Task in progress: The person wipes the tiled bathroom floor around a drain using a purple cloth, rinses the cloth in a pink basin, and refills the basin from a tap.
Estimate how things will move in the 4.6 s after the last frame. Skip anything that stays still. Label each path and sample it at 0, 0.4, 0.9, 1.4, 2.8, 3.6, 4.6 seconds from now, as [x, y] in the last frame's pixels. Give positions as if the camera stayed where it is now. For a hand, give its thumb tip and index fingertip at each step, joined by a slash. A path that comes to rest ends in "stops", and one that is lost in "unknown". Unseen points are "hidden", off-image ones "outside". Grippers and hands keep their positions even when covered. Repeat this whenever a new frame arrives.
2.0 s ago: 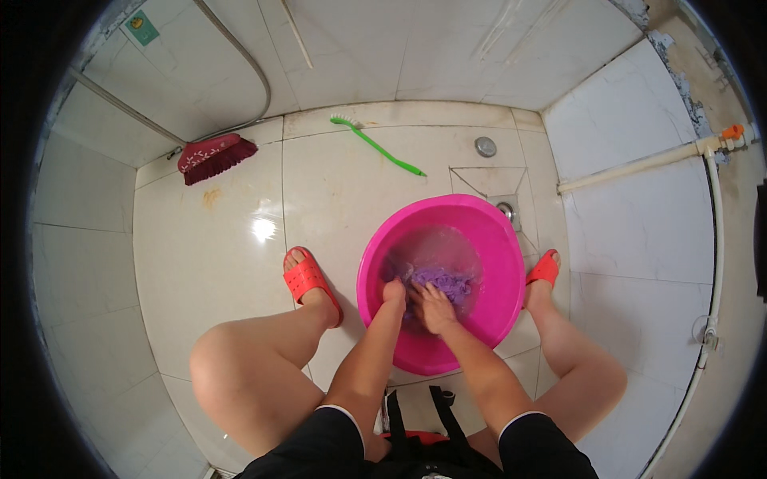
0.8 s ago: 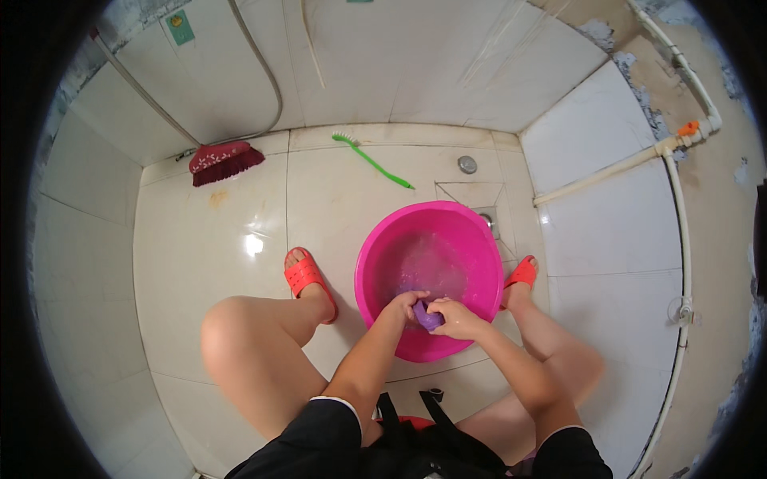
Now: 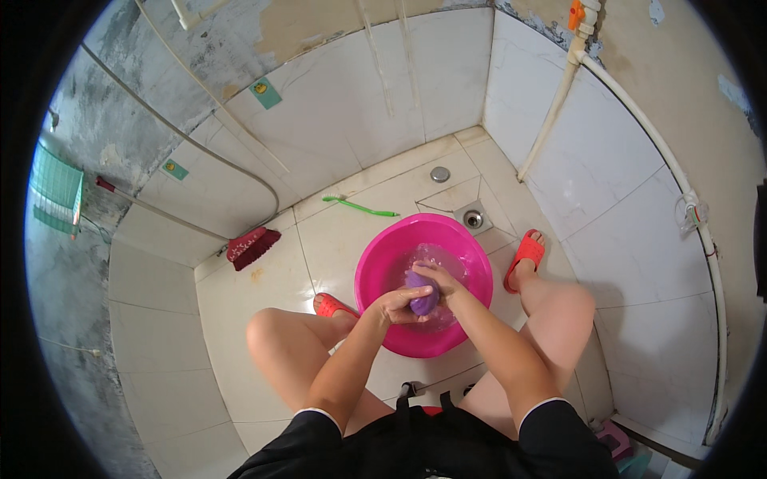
purple cloth: [421, 295] [428, 282] [403, 295] [423, 308] [392, 288] [476, 278] [488, 256]
pink plastic basin: [424, 285] [424, 285] [424, 285] [424, 285] [437, 277] [511, 241] [523, 220]
left hand: [428, 286]/[435, 288] [438, 296]/[428, 287] [413, 311]/[420, 306] [414, 317]/[415, 306] [402, 303]/[389, 296] [484, 286]/[480, 281] [496, 263]/[495, 260]
right hand: [414, 267]/[412, 266] [413, 269]/[418, 262] [420, 297]/[404, 271] [430, 313]/[430, 305] [483, 305]/[491, 298] [565, 243]/[569, 240] [573, 225]/[577, 223]

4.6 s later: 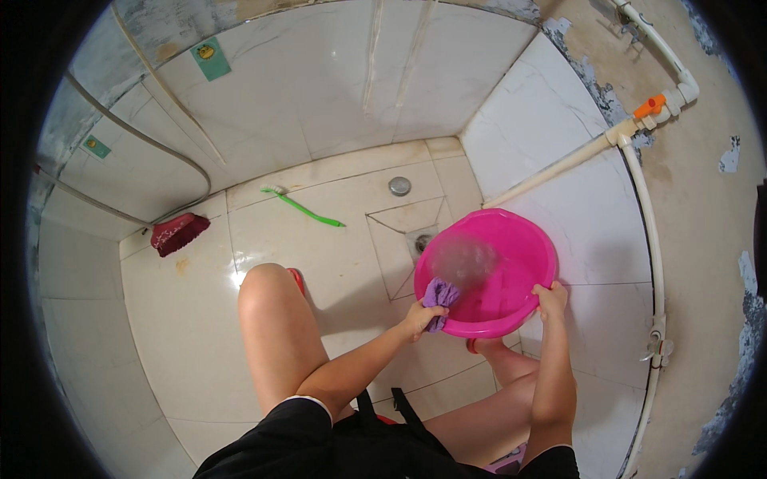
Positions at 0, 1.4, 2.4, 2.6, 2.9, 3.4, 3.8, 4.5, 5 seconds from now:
pink plastic basin: [487, 273] [488, 268] [486, 262] [484, 261] [484, 257] [481, 254] stops
right hand: [535, 288]/[539, 286] [534, 279]/[538, 277] [532, 262]/[535, 264] [530, 260]/[533, 263] [526, 257]/[529, 261] [520, 252]/[527, 258] [514, 247]/[523, 253] [498, 266]/[505, 266] [499, 268]/[509, 266]

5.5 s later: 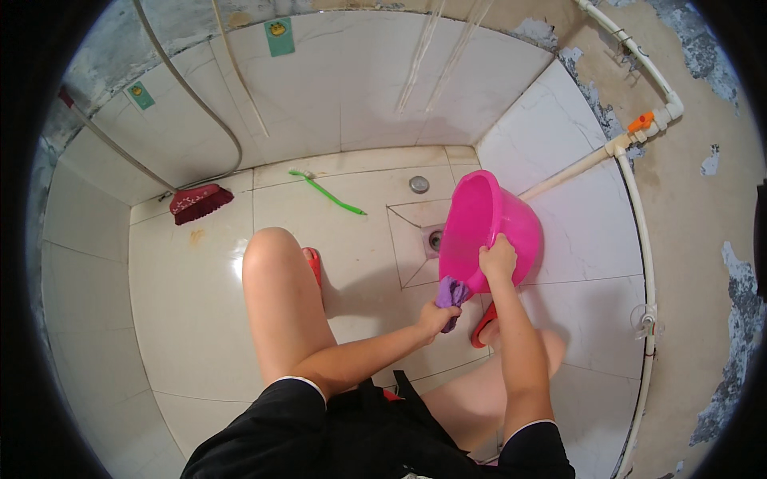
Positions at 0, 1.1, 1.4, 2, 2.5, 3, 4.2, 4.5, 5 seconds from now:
purple cloth: [451, 297] [445, 297] [468, 311] [502, 329] [495, 335] [492, 336] [479, 345] [476, 340] [461, 330]
pink plastic basin: [489, 234] [506, 297] [491, 332] [549, 352] [539, 359] [531, 359] [539, 349] [525, 340] [508, 332]
left hand: [459, 309]/[453, 304] [454, 299]/[456, 296] [476, 319]/[476, 312] [505, 335]/[510, 325] [498, 339]/[507, 330] [498, 341]/[503, 331] [484, 353]/[490, 343] [480, 353]/[483, 337] [468, 341]/[468, 329]
right hand: [486, 247]/[497, 244] [541, 324]/[542, 325] [644, 324]/[650, 323] [647, 325]/[644, 317] [652, 323]/[648, 313] [638, 342]/[644, 331] [575, 369]/[581, 358] [560, 361]/[565, 350] [637, 334]/[656, 329]

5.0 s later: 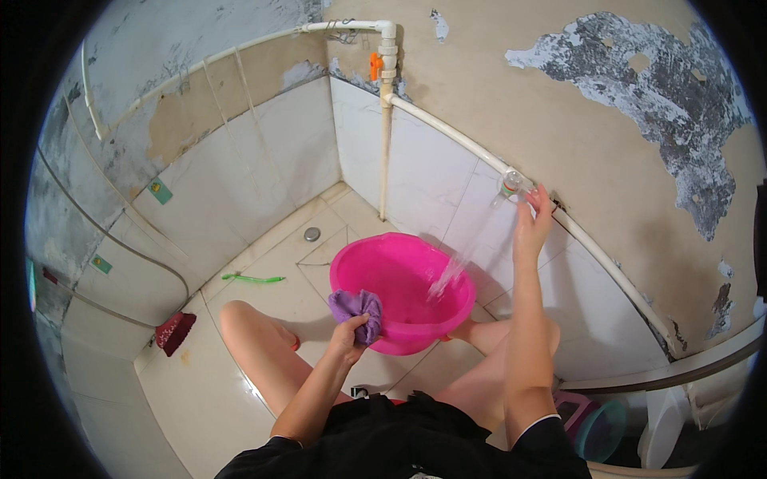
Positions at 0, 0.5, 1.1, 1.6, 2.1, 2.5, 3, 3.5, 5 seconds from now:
purple cloth: [357, 311] [334, 327] [344, 294] [345, 315] [354, 311] [369, 307] [376, 305] [375, 299] [379, 291]
pink plastic basin: [403, 292] [370, 304] [382, 267] [377, 265] [387, 267] [388, 256] [382, 246] [375, 244] [353, 226]
left hand: [366, 316]/[369, 309] [345, 329]/[345, 319] [347, 304]/[346, 296] [351, 314]/[355, 310] [359, 309]/[362, 308] [372, 303]/[377, 301] [378, 299]/[384, 300] [377, 293]/[384, 291] [377, 285]/[389, 278]
right hand: [517, 206]/[539, 185] [435, 294]/[456, 288] [423, 310]/[428, 302] [422, 289]/[433, 279] [431, 280]/[438, 276] [426, 244]/[433, 247] [415, 235]/[419, 238] [400, 233]/[407, 234] [344, 239]/[350, 233]

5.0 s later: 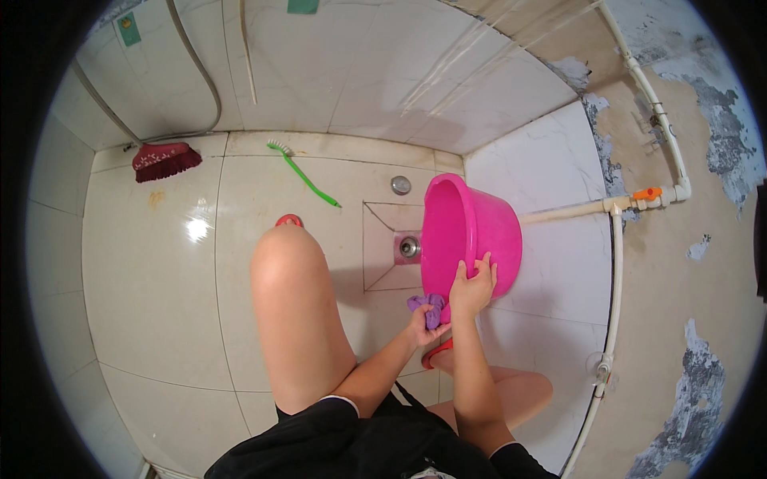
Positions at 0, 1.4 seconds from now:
purple cloth: [427, 309] [440, 348]
pink plastic basin: [469, 244] [489, 359]
left hand: [432, 305]/[444, 305] [444, 347]/[453, 343]
right hand: [463, 264]/[474, 264] [606, 373]/[601, 366]

